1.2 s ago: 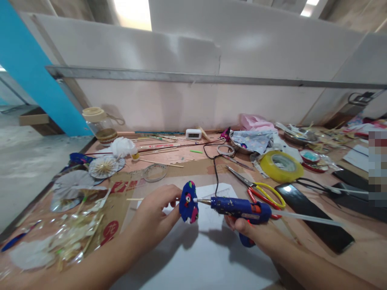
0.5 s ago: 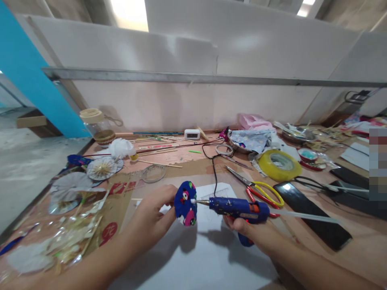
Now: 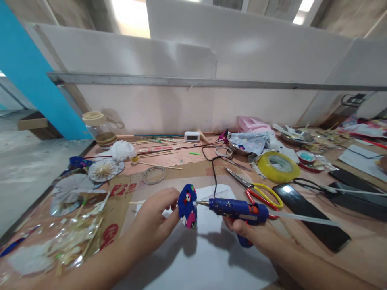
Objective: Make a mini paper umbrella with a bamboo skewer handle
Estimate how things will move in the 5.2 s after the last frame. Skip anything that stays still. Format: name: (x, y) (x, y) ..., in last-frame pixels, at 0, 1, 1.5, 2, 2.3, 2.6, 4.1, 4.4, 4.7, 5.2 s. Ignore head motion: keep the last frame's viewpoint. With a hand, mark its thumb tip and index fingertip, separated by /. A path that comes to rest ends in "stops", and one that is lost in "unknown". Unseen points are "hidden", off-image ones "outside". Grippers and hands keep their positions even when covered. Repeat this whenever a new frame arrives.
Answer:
blue hot glue gun: (239, 210) (242, 210) (242, 212) (242, 212) (242, 212) (242, 212) (243, 212) (242, 212) (245, 218) (242, 217)
left hand: (179, 204)/(185, 212) (180, 204)/(187, 208) (181, 202)/(188, 207) (180, 204)/(187, 207) (178, 204)/(185, 207) (178, 205)/(188, 206) stops

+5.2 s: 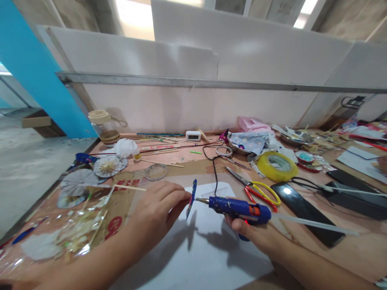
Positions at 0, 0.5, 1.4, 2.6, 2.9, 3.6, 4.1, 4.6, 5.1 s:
blue hot glue gun: (239, 209) (238, 209) (239, 208) (239, 209) (239, 209) (240, 206) (238, 219) stops
right hand: (231, 222)/(230, 224) (228, 221)/(225, 222) (229, 220)/(222, 218) (228, 222)/(230, 225) (228, 222)/(229, 225) (230, 216)/(224, 212) (228, 235)/(231, 233) (221, 236)/(229, 230) (224, 236)/(232, 231)

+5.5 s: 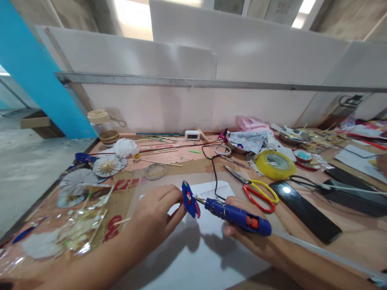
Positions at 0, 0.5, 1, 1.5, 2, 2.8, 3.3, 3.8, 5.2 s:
left hand: (184, 202)/(182, 205) (184, 203)/(183, 206) (184, 204)/(183, 207) (183, 201)/(184, 206) (183, 200)/(184, 205) (184, 203)/(183, 211) stops
right hand: (222, 231)/(230, 228) (224, 232)/(231, 230) (224, 234)/(231, 231) stops

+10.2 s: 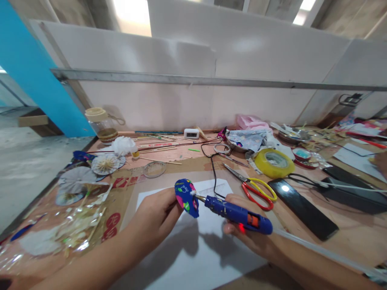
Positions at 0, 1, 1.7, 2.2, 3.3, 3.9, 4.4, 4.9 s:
left hand: (181, 200)/(183, 211) (182, 201)/(187, 213) (180, 198)/(185, 203) (180, 201)/(186, 206) (177, 197)/(182, 206) (179, 199)/(182, 209) stops
right hand: (222, 230)/(229, 225) (228, 236)/(232, 228) (227, 231)/(230, 225) (225, 233)/(230, 226) (229, 227)/(232, 225) (227, 235)/(232, 229) stops

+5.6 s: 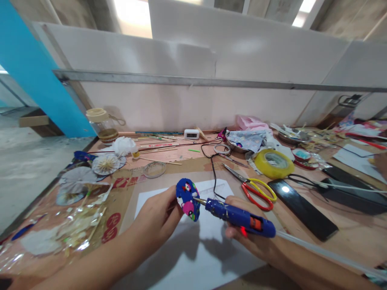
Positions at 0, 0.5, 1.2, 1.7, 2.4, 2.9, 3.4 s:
blue hot glue gun: (239, 217) (239, 218) (239, 217) (239, 216) (240, 207) (238, 214) (238, 214)
right hand: (227, 236)/(232, 228) (227, 235)/(231, 228) (227, 235)/(233, 229) (226, 232)/(231, 228) (229, 217)/(232, 222) (227, 228)/(227, 227) (227, 229)/(228, 227)

